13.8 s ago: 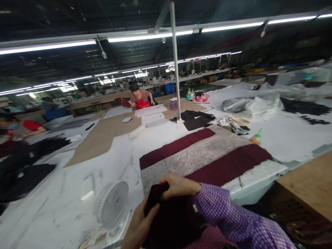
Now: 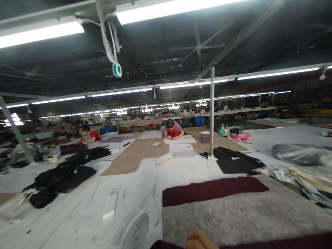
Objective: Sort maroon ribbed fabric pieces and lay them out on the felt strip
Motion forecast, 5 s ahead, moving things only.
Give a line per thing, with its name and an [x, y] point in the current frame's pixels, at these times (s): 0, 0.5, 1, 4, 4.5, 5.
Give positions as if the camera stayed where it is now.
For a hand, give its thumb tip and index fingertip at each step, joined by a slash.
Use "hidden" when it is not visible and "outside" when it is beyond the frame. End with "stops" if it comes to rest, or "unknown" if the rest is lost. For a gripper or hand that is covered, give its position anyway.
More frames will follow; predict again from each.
stack of maroon ribbed fabric pieces: hidden hidden [222, 242] outside outside outside

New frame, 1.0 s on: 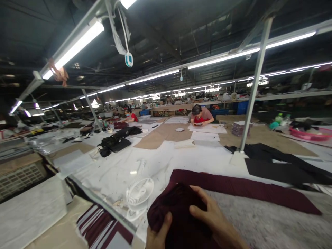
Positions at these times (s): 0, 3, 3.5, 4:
stack of maroon ribbed fabric pieces: [179, 216] outside outside outside
right hand: [190, 211]/[183, 190] outside outside outside

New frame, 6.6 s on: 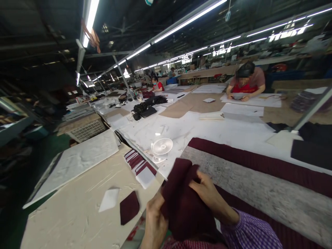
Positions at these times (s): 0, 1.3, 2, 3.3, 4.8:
stack of maroon ribbed fabric pieces: [186, 202] [166, 197] [164, 191] [162, 191] [148, 188]
left hand: [173, 193]/[170, 187] [157, 192]/[159, 179] [154, 192]/[152, 184] [150, 187]/[152, 182] [128, 181]/[137, 173]
right hand: [184, 178]/[181, 179] [167, 192]/[168, 184] [175, 182]/[175, 185] [172, 183]/[169, 183] [184, 182]/[180, 177]

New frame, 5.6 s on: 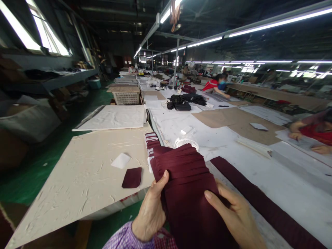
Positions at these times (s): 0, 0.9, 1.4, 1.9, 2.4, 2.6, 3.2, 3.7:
left hand: [169, 171]/[176, 166] [182, 192]/[176, 172] [183, 197]/[181, 184] [183, 193]/[183, 183] [186, 189]/[184, 181] [185, 188]/[181, 174] [168, 171]/[176, 168] [168, 171]/[171, 168]
right hand: [205, 190]/[202, 196] [203, 192]/[196, 189] [199, 194]/[201, 184] [205, 188]/[200, 188] [200, 199]/[198, 203] [202, 199]/[199, 202] [201, 196]/[199, 198] [203, 197]/[196, 188]

